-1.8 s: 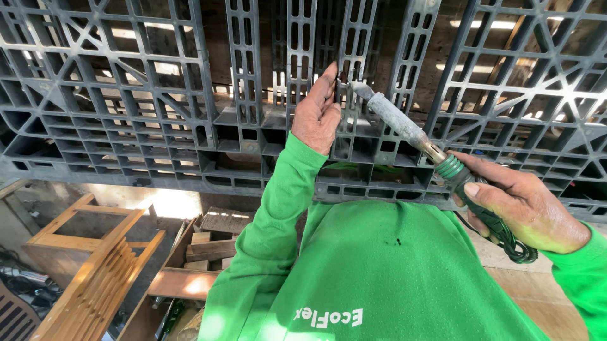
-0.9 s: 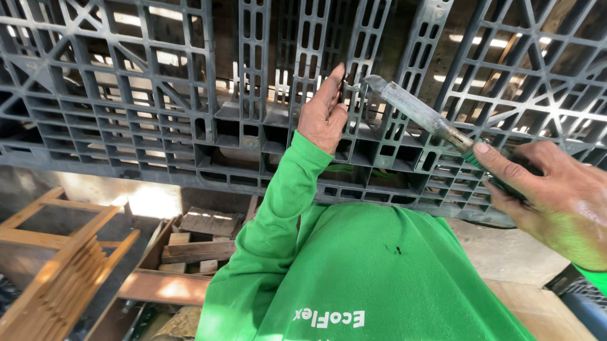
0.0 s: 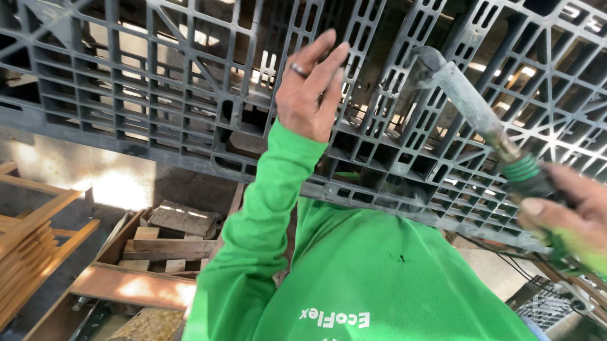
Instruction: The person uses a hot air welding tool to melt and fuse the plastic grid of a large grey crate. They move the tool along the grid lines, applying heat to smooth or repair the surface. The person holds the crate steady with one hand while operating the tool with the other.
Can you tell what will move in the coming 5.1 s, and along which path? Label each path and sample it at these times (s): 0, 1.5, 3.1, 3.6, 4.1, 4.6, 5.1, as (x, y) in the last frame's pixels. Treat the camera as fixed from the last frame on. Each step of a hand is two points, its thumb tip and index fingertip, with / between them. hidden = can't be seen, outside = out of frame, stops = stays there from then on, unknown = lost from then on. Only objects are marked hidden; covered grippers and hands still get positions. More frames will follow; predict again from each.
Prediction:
green-handled plastic welding iron: (507, 152) (412, 201) (435, 185) (438, 186) (430, 187) (432, 179) (451, 174)
left hand: (338, 74)/(342, 49) (385, 148)/(381, 140) (405, 210)/(398, 221) (456, 45)/(485, 21) (460, 41)/(466, 20) (458, 39)/(469, 40) (453, 48)/(458, 43)
right hand: (529, 204)/(527, 186) (399, 249)/(426, 218) (410, 231)/(450, 201) (418, 234)/(454, 200) (411, 233)/(444, 201) (414, 228)/(444, 197) (435, 223)/(465, 188)

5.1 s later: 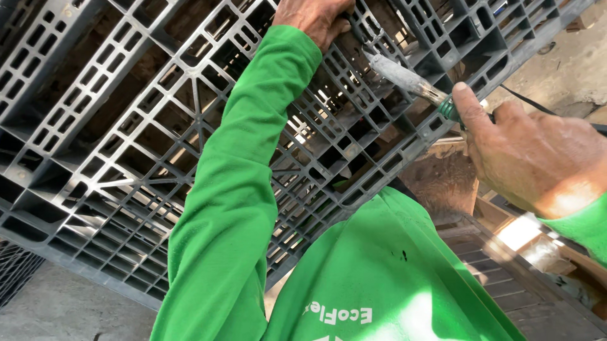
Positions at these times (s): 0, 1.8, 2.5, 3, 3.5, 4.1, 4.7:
green-handled plastic welding iron: (437, 98) (436, 91) (400, 135) (397, 133) stops
left hand: (347, 22)/(345, 16) (340, 24)/(339, 15) (334, 13)/(331, 2) (283, 17)/outside (282, 13)/outside (293, 28)/outside (328, 77)/(273, 44)
right hand: (465, 146)/(468, 89) (466, 132)/(467, 76) (414, 178)/(401, 181) (399, 176)/(388, 179) stops

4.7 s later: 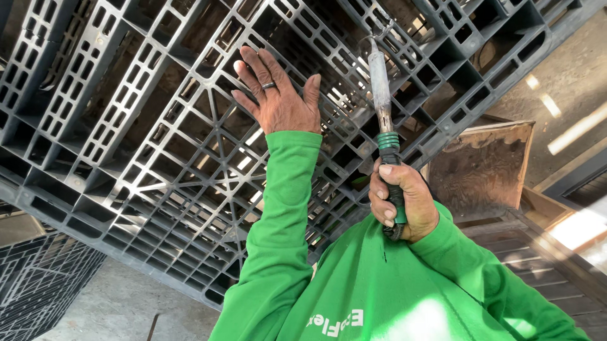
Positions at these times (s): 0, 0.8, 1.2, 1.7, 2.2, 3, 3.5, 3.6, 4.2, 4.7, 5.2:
green-handled plastic welding iron: (386, 126) (386, 128) (387, 127) (388, 128) (419, 113) (389, 127) (387, 127) (388, 127) (389, 127) (405, 128) (390, 124)
right hand: (388, 168)/(379, 172) (387, 169)/(382, 175) (388, 170)/(383, 174) (389, 170)/(380, 173) (419, 161)/(404, 160) (396, 169)/(384, 171) (393, 167)/(383, 170) (393, 168)/(383, 171) (396, 169)/(386, 169) (415, 173)/(399, 173) (401, 165)/(388, 167)

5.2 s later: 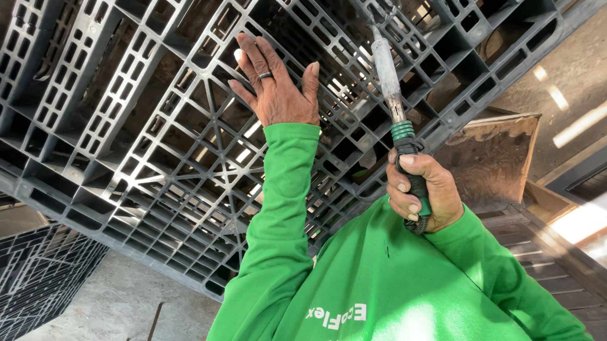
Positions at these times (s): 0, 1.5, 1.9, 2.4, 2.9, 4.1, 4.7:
green-handled plastic welding iron: (398, 116) (586, 35) (539, 46) (529, 29) outside (531, 42) (462, 81)
left hand: (316, 65)/(259, 39) (344, 100)/(328, 95) (441, 99)/(410, 99) (444, 95)/(411, 95) (442, 95)/(407, 92) (373, 111)/(344, 107) (345, 102)/(335, 97)
right hand: (409, 158)/(395, 160) outside outside (596, 13)/(603, 30) outside outside/(571, 31) (525, 98)/(483, 104)

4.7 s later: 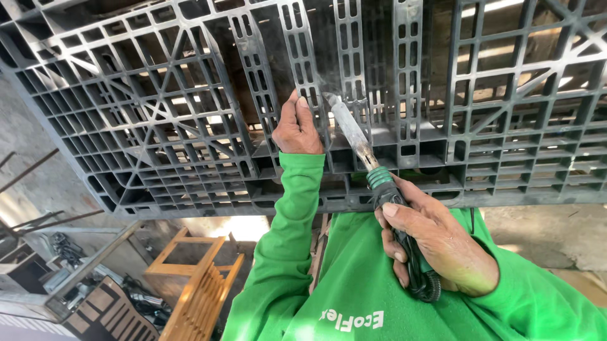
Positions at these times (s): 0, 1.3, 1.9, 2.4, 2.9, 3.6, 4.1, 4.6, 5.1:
green-handled plastic welding iron: (373, 166) (360, 159) (361, 151) (353, 150) (358, 161) (370, 159) (373, 154) (375, 156) (378, 155)
left hand: (300, 101)/(298, 89) (305, 96)/(302, 92) (303, 93)/(303, 90) (297, 89)/(297, 86) (299, 91)/(300, 89) (306, 87)/(306, 84) (306, 87)/(306, 85) (307, 92)/(306, 88) (309, 92)/(309, 89)
right hand: (388, 207)/(371, 188) (365, 212)/(364, 185) (370, 203)/(366, 176) (358, 197)/(358, 179) (359, 213)/(369, 163) (377, 214)/(376, 168) (387, 210)/(375, 165) stops

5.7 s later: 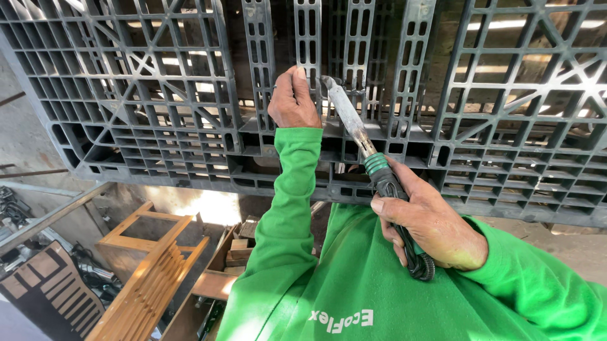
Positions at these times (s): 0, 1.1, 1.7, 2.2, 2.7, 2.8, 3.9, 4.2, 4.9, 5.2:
green-handled plastic welding iron: (370, 152) (376, 145) (377, 143) (376, 142) (383, 141) (412, 140) (440, 141) (439, 137) stops
left hand: (298, 70)/(299, 68) (312, 69)/(310, 68) (315, 65)/(314, 66) (314, 65)/(314, 67) (313, 68)/(311, 68) (310, 67)/(308, 66) (330, 68)/(331, 69) stops
right hand: (377, 205)/(370, 158) (387, 197)/(376, 169) (391, 190)/(382, 175) (389, 190)/(380, 175) (401, 191)/(393, 167) (430, 197)/(424, 145) (454, 168)/(467, 138) (452, 162)/(464, 134) stops

